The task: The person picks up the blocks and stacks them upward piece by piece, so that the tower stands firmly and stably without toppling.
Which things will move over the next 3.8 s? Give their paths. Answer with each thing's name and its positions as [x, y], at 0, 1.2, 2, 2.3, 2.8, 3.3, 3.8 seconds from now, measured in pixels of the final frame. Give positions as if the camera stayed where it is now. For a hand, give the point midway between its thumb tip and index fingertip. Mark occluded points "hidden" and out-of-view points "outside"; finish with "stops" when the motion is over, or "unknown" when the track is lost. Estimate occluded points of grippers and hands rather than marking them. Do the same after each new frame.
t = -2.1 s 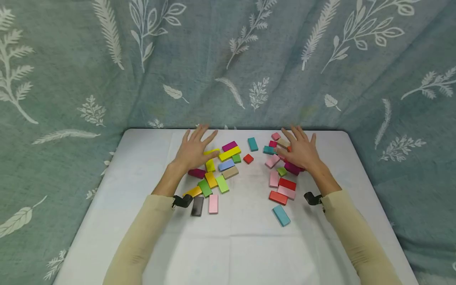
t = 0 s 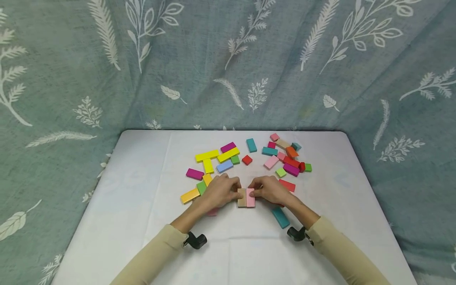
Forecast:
lime green block: hidden [221, 187] [224, 189] [230, 196] [232, 198] stops
red block: hidden [277, 199] [277, 194] [264, 196] [259, 198] stops
left hand: [233, 193] [219, 184] [219, 187] [223, 192] [226, 193] stops
right hand: [240, 192] [258, 187] [264, 191] [256, 190] [249, 193] stops

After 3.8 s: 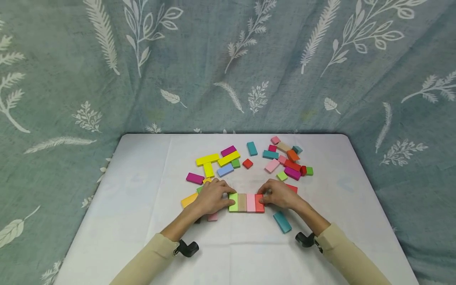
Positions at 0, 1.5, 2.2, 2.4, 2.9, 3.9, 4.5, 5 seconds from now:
light pink block: [272, 166] [271, 169] [239, 186] [237, 189] stops
red block: [293, 188] [293, 188] [293, 188] [293, 188] [293, 188] [293, 188] [287, 190] [278, 184]
right hand: [250, 197] [262, 167] [230, 183] [227, 185] [227, 187] [265, 177] [280, 190] [271, 183]

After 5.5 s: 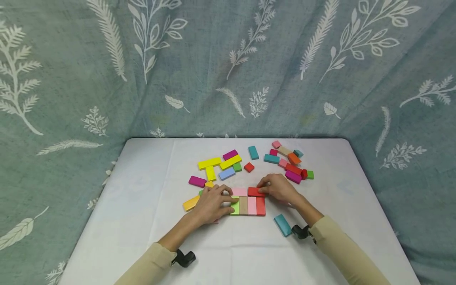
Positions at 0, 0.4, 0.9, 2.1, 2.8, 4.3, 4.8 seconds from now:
light pink block: hidden hidden hidden [288, 201] [275, 199] [241, 221] [239, 221]
right hand: [248, 190] [247, 191] [247, 191] [282, 203] [269, 202] [239, 223] [237, 222]

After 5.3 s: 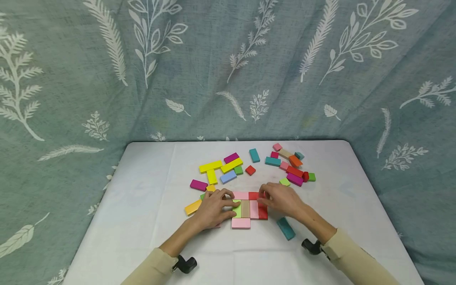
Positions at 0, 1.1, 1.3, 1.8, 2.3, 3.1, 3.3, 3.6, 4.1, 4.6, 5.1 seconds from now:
magenta block: [294, 180] [294, 180] [294, 180] [296, 180] [265, 222] [257, 223] stops
right hand: [251, 200] [288, 179] [289, 181] [289, 180] [256, 219] [251, 222] [251, 221] [251, 222] [252, 221] [251, 217] [282, 173]

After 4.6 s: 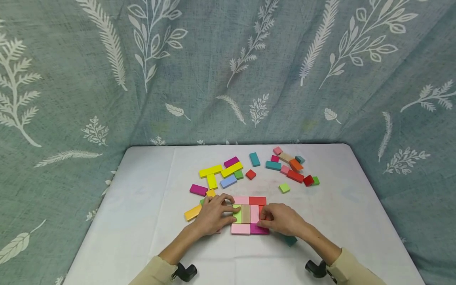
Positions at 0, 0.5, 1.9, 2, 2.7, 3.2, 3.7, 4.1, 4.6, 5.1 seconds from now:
red block: [295, 176] [293, 175] [255, 205] [253, 207] [242, 212] stops
right hand: [252, 222] [283, 177] [243, 197] [239, 199] [231, 205] [231, 205] [231, 205] [237, 190] [265, 162] [264, 164]

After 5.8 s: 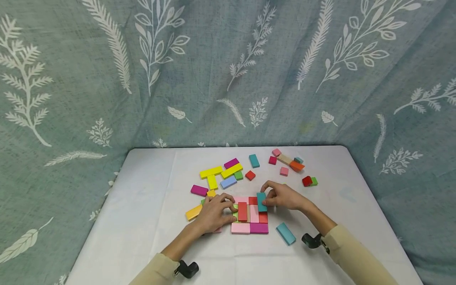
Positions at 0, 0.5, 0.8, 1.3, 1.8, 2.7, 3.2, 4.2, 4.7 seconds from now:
teal block: [261, 202] [261, 210] [261, 211] stops
long yellow block: [232, 170] [232, 170] [232, 170] [232, 170] [232, 170] [232, 170] [233, 169] [252, 204] [251, 206]
left hand: [228, 215] [229, 215] [228, 215] [229, 216] [229, 215] [217, 172] [218, 172] [235, 203] [235, 205]
right hand: [253, 196] [253, 206] [252, 207] [251, 208] [254, 215] [253, 214] unknown

